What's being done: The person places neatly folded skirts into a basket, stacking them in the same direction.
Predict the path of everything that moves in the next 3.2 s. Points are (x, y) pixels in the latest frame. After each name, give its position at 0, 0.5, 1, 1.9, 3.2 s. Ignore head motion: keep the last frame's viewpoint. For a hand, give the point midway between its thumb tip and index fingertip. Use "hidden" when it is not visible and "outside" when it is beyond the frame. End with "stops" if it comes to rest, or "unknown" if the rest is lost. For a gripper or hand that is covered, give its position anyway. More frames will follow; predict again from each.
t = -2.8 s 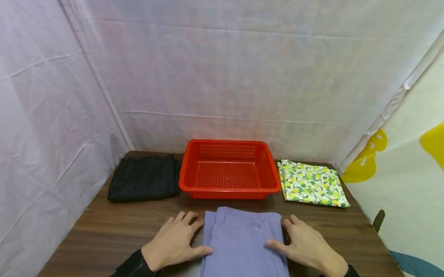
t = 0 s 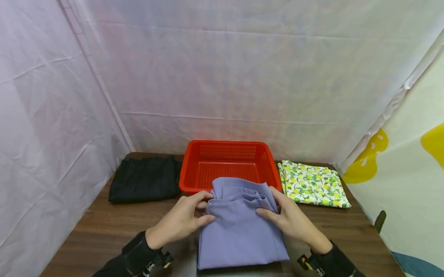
folded lavender skirt: (242, 225) (240, 209) (239, 195) (236, 176) (232, 161)
left hand: (214, 210) (212, 194) (210, 180) (210, 162) (209, 148)
right hand: (254, 201) (254, 186) (255, 173) (252, 154) (246, 145)

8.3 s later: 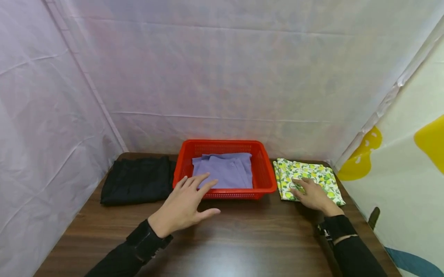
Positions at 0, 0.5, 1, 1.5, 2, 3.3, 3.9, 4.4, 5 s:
folded lemon-print skirt: (308, 182) (307, 185) (308, 193) (307, 201) (305, 211) (289, 233) (266, 237) (245, 238) (230, 238)
left hand: (217, 195) (227, 199) (243, 206) (265, 219) (279, 232) (264, 243) (243, 241) (220, 236) (207, 239)
right hand: (288, 184) (291, 187) (290, 197) (287, 205) (286, 214) (273, 238) (253, 245) (235, 250) (230, 228)

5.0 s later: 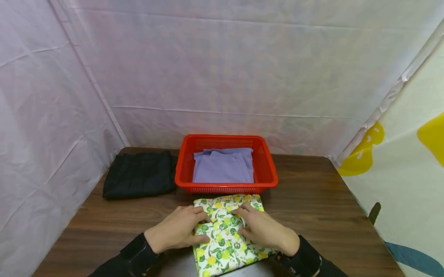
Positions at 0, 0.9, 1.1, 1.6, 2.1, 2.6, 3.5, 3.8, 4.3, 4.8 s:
folded lemon-print skirt: (232, 232) (233, 228) (233, 228) (233, 230) (232, 230) (228, 233) (229, 234) (229, 233) (230, 233) (231, 221)
left hand: (209, 233) (210, 222) (214, 220) (209, 241) (204, 253) (202, 265) (196, 222) (199, 217) (202, 215) (202, 204)
right hand: (232, 223) (252, 212) (253, 212) (252, 212) (250, 210) (244, 210) (246, 219) (243, 218) (243, 215) (251, 206)

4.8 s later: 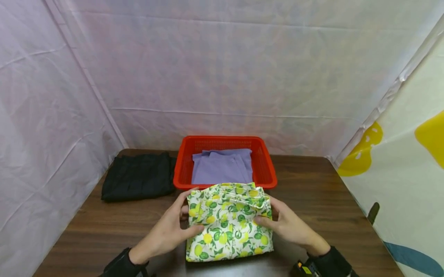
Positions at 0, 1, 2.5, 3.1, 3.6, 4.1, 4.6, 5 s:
folded lemon-print skirt: (230, 222) (234, 190) (225, 166) stops
left hand: (200, 205) (206, 166) (204, 144) (195, 147) (172, 152) (152, 166) (150, 170) (151, 176)
right hand: (250, 207) (258, 174) (244, 158) (249, 159) (248, 167) (241, 180) (239, 183) (233, 187)

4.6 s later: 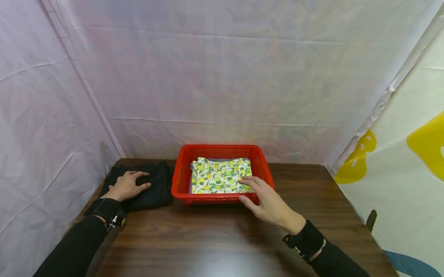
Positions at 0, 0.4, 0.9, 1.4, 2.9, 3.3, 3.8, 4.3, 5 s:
folded black skirt: (136, 187) (135, 192) (137, 203) (141, 215) (178, 239) (190, 241) (214, 242) (226, 240) (228, 239)
left hand: (148, 178) (148, 184) (150, 194) (147, 208) (184, 234) (189, 237) (199, 246) (215, 246) (209, 241)
right hand: (237, 190) (231, 194) (219, 200) (203, 209) (190, 245) (209, 239) (225, 231) (238, 228) (245, 224)

